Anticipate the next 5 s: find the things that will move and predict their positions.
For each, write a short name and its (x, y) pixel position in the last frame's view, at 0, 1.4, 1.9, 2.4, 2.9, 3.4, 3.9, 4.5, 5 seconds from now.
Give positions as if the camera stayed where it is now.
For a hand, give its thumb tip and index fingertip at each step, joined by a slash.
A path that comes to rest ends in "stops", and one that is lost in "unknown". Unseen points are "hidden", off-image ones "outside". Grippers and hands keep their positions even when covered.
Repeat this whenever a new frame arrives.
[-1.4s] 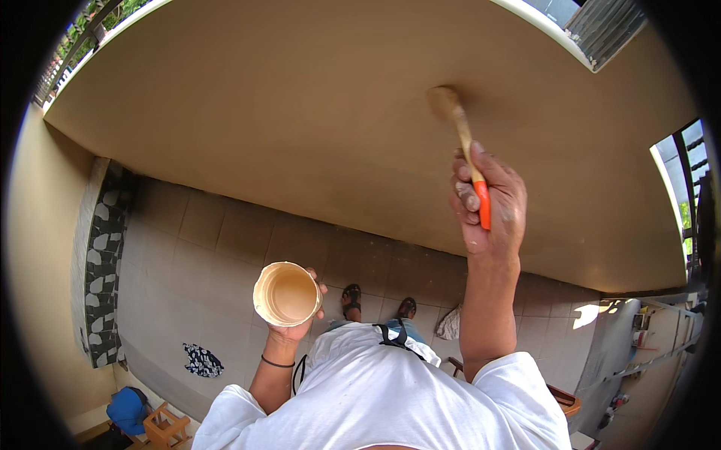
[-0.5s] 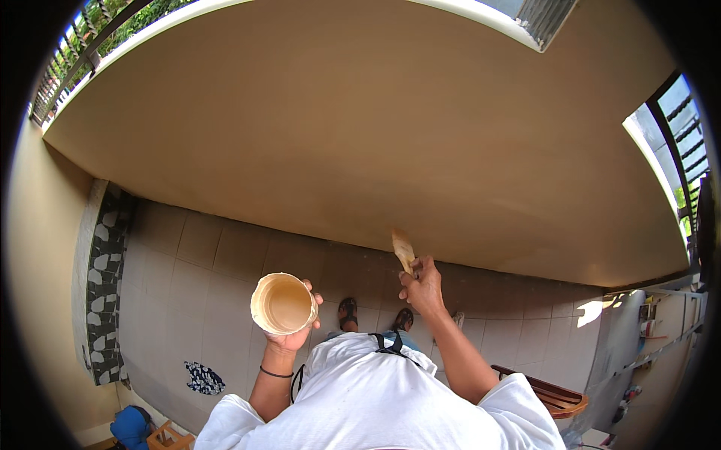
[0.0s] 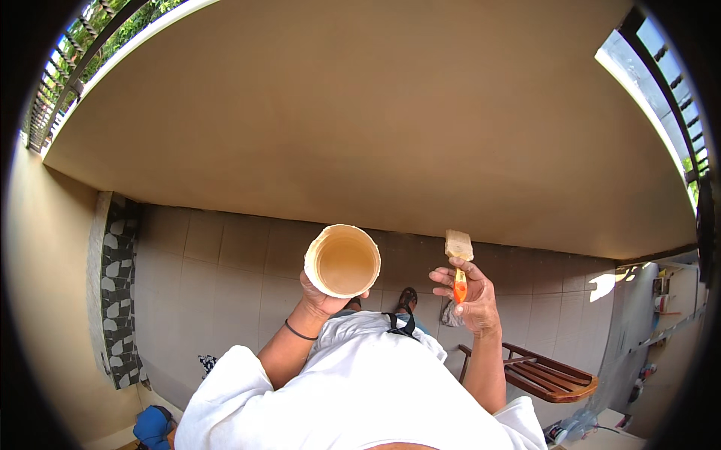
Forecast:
wooden paintbrush with orange tip: (460, 263) (476, 288) (418, 256) (421, 248) (433, 252) (480, 257) (501, 258) (540, 185) (552, 176)
plastic cup of beige paint: (341, 262) (402, 267) (397, 266) (399, 261) (398, 259) (410, 255) (429, 255) (406, 244) (385, 246)
left hand: (310, 259)/(348, 242) (368, 233)/(397, 235) (363, 234)/(391, 232) (365, 229)/(391, 227) (364, 226)/(390, 227) (382, 224)/(406, 228) (398, 225)/(422, 229) (381, 206)/(411, 214) (367, 218)/(396, 219)
right hand: (453, 311)/(451, 259) (474, 296)/(491, 284) (414, 260)/(421, 254) (419, 252)/(426, 246) (430, 256)/(439, 250) (488, 255)/(490, 254) (530, 251)/(516, 251) (554, 202)/(547, 192) (551, 179)/(557, 178)

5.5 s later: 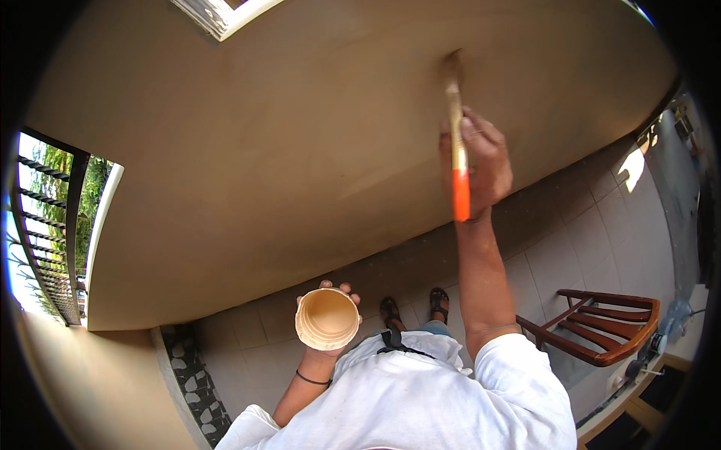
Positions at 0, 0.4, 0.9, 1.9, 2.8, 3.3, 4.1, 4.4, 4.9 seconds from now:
wooden paintbrush with orange tip: (456, 124) (417, 136) (348, 153) (524, 75) (416, 105) (401, 77) (433, 59) (246, 208) (268, 252)
plastic cup of beige paint: (327, 318) (327, 320) (329, 324) (315, 331) (312, 335) (306, 335) (316, 339) (320, 339) (324, 335)
left hand: (298, 297)/(326, 284) (299, 304)/(325, 286) (299, 308)/(325, 292) (286, 314)/(310, 305) (283, 322)/(303, 308) (275, 322)/(294, 310) (283, 326)/(304, 313) (285, 324)/(307, 312) (290, 321)/(313, 309)
right hand: (448, 128)/(466, 121) (410, 145)/(421, 134) (351, 171)/(343, 161) (515, 73)/(529, 73) (390, 113)/(389, 111) (388, 77)/(405, 69) (404, 48)/(424, 36) (255, 215)/(231, 219) (279, 263)/(269, 263)

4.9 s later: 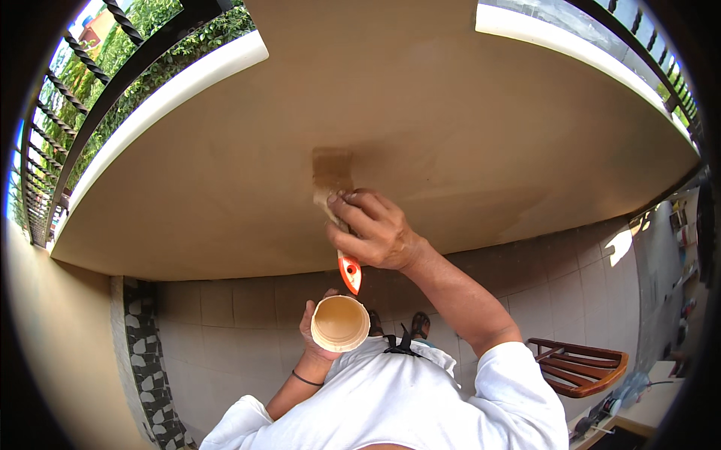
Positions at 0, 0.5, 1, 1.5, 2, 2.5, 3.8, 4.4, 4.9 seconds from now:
wooden paintbrush with orange tip: (337, 216) (514, 173) (517, 173) (367, 234) (441, 203) (549, 202) (586, 196) (565, 177) (466, 193)
plastic cup of beige paint: (339, 323) (322, 332) (326, 342) (323, 348) (324, 350) (317, 350) (337, 336) (356, 330) (365, 327)
left hand: (306, 301)/(334, 294) (292, 307)/(322, 300) (296, 314)/(326, 307) (292, 324)/(322, 313) (296, 323)/(325, 316) (299, 320)/(332, 316) (322, 304)/(358, 301) (341, 297)/(375, 295) (349, 293)/(383, 290)
right hand: (342, 231)/(337, 226) (500, 173)/(507, 174) (502, 166)/(517, 171) (367, 245)/(366, 239) (432, 216)/(437, 210) (538, 197)/(544, 199) (575, 187)/(582, 190) (558, 174)/(566, 176) (462, 202)/(470, 199)

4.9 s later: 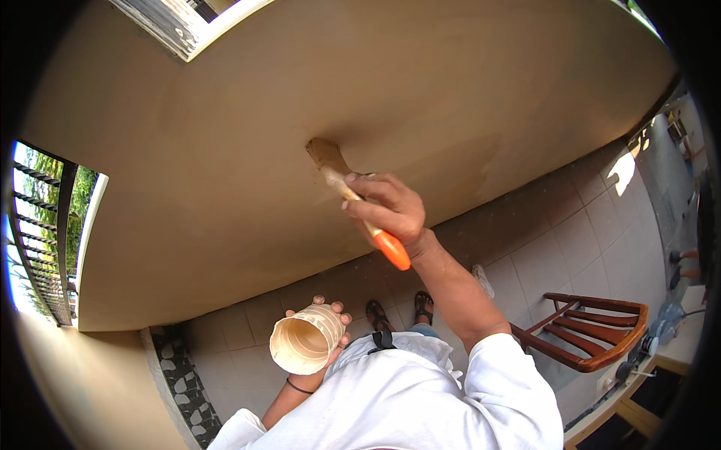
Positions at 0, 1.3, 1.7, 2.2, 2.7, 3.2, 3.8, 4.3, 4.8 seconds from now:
wooden paintbrush with orange tip: (349, 195) (391, 143) (535, 61) (348, 146) (345, 215) (332, 214) (319, 180) (546, 44) (573, 26)
plastic cup of beige paint: (305, 340) (315, 344) (318, 346) (320, 345) (320, 343) (318, 341) stops
left hand: (286, 311)/(316, 303) (294, 322)/(321, 307) (296, 324)/(322, 312) (299, 330)/(322, 310) (295, 321)/(320, 309) (297, 321)/(321, 307) (294, 322)/(319, 305) (295, 325)/(319, 307) (293, 320)/(319, 305)
right hand: (353, 203)/(351, 201) (389, 154)/(388, 154) (515, 49)/(527, 47) (353, 153)/(341, 149) (355, 221)/(348, 221) (345, 221)/(333, 217) (323, 191)/(311, 192) (528, 34)/(537, 35) (551, 12)/(564, 18)

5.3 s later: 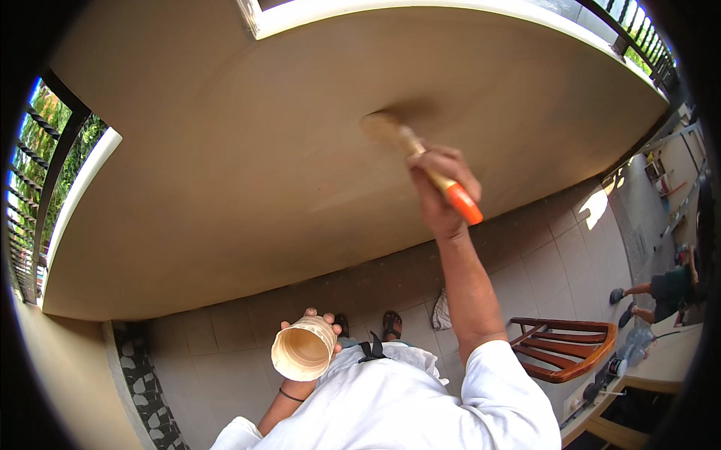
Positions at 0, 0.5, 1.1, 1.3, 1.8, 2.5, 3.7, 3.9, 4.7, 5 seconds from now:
wooden paintbrush with orange tip: (419, 155) (337, 240) (398, 204) (382, 236) (356, 227) (328, 247) (373, 230) (389, 241) (401, 327) (369, 315)
plastic cup of beige paint: (303, 349) (299, 344) (290, 346) (288, 344) (295, 341) (301, 339) (288, 344) (287, 343) (359, 312) (365, 311)
left hand: (281, 322)/(311, 315) (278, 317)/(307, 312) (275, 319)/(301, 317) (273, 316)/(300, 315) (279, 314)/(306, 313) (283, 313)/(308, 310) (276, 316)/(303, 316) (276, 313)/(305, 313) (331, 285)/(355, 287) (334, 284)/(357, 284)
right hand: (412, 163)/(416, 159) (342, 246)/(337, 244) (394, 214)/(396, 211) (376, 243)/(380, 242) (353, 230)/(352, 234) (333, 247)/(326, 250) (368, 235)/(369, 234) (378, 248)/(385, 244) (390, 329)/(406, 321) (365, 319)/(369, 312)

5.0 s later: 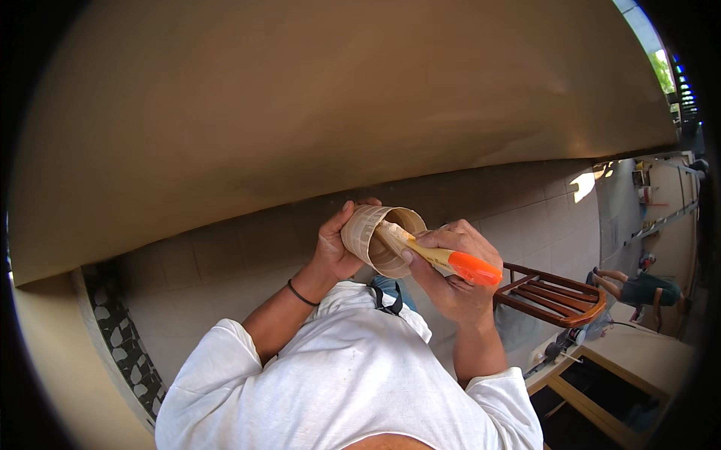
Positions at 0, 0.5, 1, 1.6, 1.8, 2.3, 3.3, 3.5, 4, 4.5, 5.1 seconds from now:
wooden paintbrush with orange tip: (419, 247) (399, 245) (446, 242) (399, 251) (429, 247) (439, 253) (507, 198) (538, 159) (501, 143) (411, 156) (478, 146)
plastic cup of beige paint: (383, 240) (377, 244) (379, 246) (380, 247) (383, 247) (383, 242) (384, 234) (366, 242) (371, 246) (359, 254) (353, 261)
left hand: (345, 201)/(375, 204) (343, 206)/(372, 208) (342, 206)/(371, 208) (346, 206)/(375, 208) (347, 207)/(374, 210) (349, 204)/(376, 209) (358, 189)/(392, 198) (340, 198)/(376, 205) (354, 198)/(382, 207) (347, 204)/(373, 216) (342, 214)/(367, 224)
right hand: (408, 252)/(423, 243) (390, 248)/(397, 239) (443, 240)/(461, 229) (391, 253)/(399, 243) (418, 250)/(433, 239) (432, 255)/(448, 247) (520, 205)/(514, 199) (530, 157)/(543, 156) (490, 148)/(500, 145) (403, 167)/(411, 160) (469, 140)/(479, 137)

